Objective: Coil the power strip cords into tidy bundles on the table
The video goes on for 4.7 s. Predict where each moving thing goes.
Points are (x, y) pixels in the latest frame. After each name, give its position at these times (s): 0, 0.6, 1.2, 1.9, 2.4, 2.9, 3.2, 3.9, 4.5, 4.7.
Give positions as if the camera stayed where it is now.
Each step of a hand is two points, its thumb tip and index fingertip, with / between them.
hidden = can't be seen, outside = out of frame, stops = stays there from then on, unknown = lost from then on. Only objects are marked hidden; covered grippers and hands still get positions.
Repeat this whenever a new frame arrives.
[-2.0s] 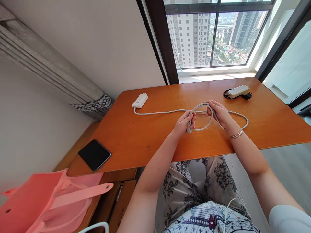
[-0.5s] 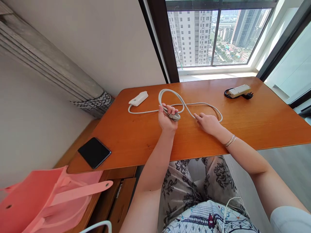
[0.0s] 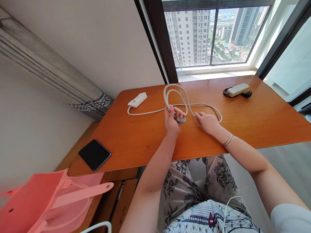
white power strip with grey cord: (174, 105) (175, 105) (174, 106) (173, 106) (172, 106) (172, 106) (171, 106) (193, 109) (198, 119) (197, 115)
left hand: (171, 102)/(173, 110) (162, 103)/(168, 110) (156, 103)/(163, 109) (154, 103)/(161, 109) (154, 101)/(163, 110) (152, 102)/(161, 110) (151, 103)/(160, 111) (195, 117)/(193, 118) (203, 127)/(198, 126) (201, 121)/(197, 122)
right hand: (199, 120)/(195, 114) (202, 120)/(199, 118) (205, 120)/(203, 121) (204, 118)/(203, 119) (192, 127)/(191, 123) (195, 122)/(194, 121) (196, 121)/(195, 119) (193, 121)/(195, 127) (195, 118)/(199, 114) (199, 111)/(198, 106)

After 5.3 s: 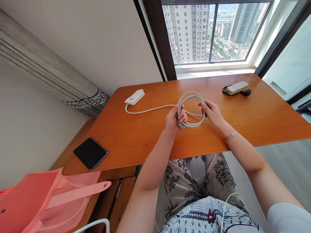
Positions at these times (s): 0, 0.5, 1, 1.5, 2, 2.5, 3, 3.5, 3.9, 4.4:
white power strip with grey cord: (182, 107) (181, 107) (176, 106) (178, 106) (181, 106) (182, 105) (183, 107) (185, 108) (185, 107) (182, 107)
left hand: (177, 100)/(182, 108) (174, 99)/(179, 107) (158, 98)/(166, 103) (166, 100)/(172, 106) (171, 100)/(176, 107) (172, 99)/(176, 106) (176, 102)/(180, 108) (180, 102)/(183, 110) (181, 105)/(185, 111) unknown
right hand: (200, 103)/(198, 107) (202, 101)/(202, 109) (192, 114)/(192, 108) (193, 111)/(194, 111) (194, 112)/(195, 106) (195, 111)/(197, 103) (195, 111)/(195, 103) (195, 114)/(192, 104) (196, 112)/(194, 103) (192, 113)/(194, 108)

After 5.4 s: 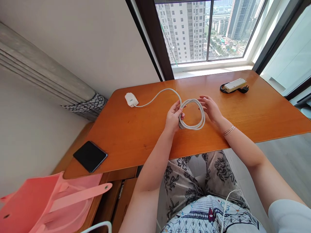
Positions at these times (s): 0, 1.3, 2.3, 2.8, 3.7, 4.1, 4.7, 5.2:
white power strip with grey cord: (184, 107) (185, 108) (182, 107) (182, 107) (182, 108) (183, 109) (191, 112) (190, 109)
left hand: (184, 108)/(183, 100) (183, 110)/(183, 103) (172, 103)/(168, 96) (174, 102)/(173, 103) (174, 105)/(174, 106) (174, 103)/(172, 99) (182, 107)/(183, 100) (180, 107)/(180, 98)
right hand: (201, 99)/(200, 98) (199, 105)/(201, 106) (190, 116)/(190, 112) (189, 110)/(192, 109) (190, 107)/(191, 108) (189, 111)/(191, 109) (196, 111)/(192, 102) (193, 113)/(192, 101)

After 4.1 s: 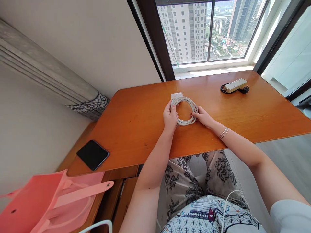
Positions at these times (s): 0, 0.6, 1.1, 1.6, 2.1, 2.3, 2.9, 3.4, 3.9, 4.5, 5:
white power strip with grey cord: (183, 109) (191, 111) (190, 109) (196, 108) (195, 115) (197, 114) (196, 114) (194, 116) (197, 116) (196, 117) (194, 116)
left hand: (175, 103)/(173, 99) (182, 107)/(183, 100) (180, 107)/(181, 98) (183, 112)/(187, 108) (181, 116)/(186, 115) (181, 117)/(186, 116) (185, 114)/(186, 113) (185, 114)/(187, 112) (184, 112)/(187, 110) (181, 116)/(187, 110) (184, 116)/(186, 113)
right hand: (190, 111)/(191, 109) (196, 110)/(192, 102) (193, 113)/(192, 101) (200, 111)/(196, 104) (199, 125)/(194, 112) (203, 120)/(200, 108) (199, 107)/(198, 105) (192, 111)/(193, 111) (194, 107)/(193, 106) (190, 111)/(190, 109) (201, 117)/(189, 113)

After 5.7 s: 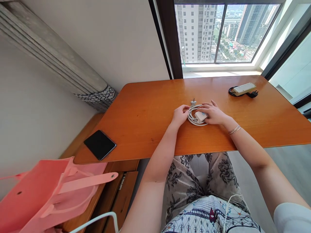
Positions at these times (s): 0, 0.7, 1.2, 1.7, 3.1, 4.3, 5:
white power strip with grey cord: (199, 116) (199, 116) (201, 113) (205, 113) (207, 112) (200, 112) (205, 112)
left hand: (189, 111)/(191, 109) (191, 112)/(192, 110) (191, 110)/(192, 108) (189, 108)/(190, 107) (192, 112)/(197, 111) (194, 114)/(195, 110) (195, 117)/(199, 110)
right hand: (206, 120)/(195, 111) (204, 122)/(194, 111) (192, 126)/(193, 117) (190, 122)/(192, 117) (200, 99)/(202, 97) (202, 118)/(194, 111) (211, 120)/(205, 109)

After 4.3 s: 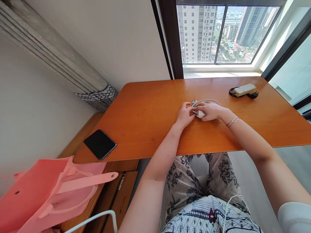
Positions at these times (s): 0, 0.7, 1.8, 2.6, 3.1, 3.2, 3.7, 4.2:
white power strip with grey cord: (201, 113) (206, 113) (207, 110) (208, 109) (209, 107) (209, 107) (209, 111) (207, 112)
right hand: (203, 119)/(195, 111) (212, 120)/(206, 109) (208, 112)/(206, 103) (212, 110)/(211, 103) (212, 112)/(211, 102) (213, 113)/(211, 102) (215, 107)/(209, 104) (206, 120)/(205, 106)

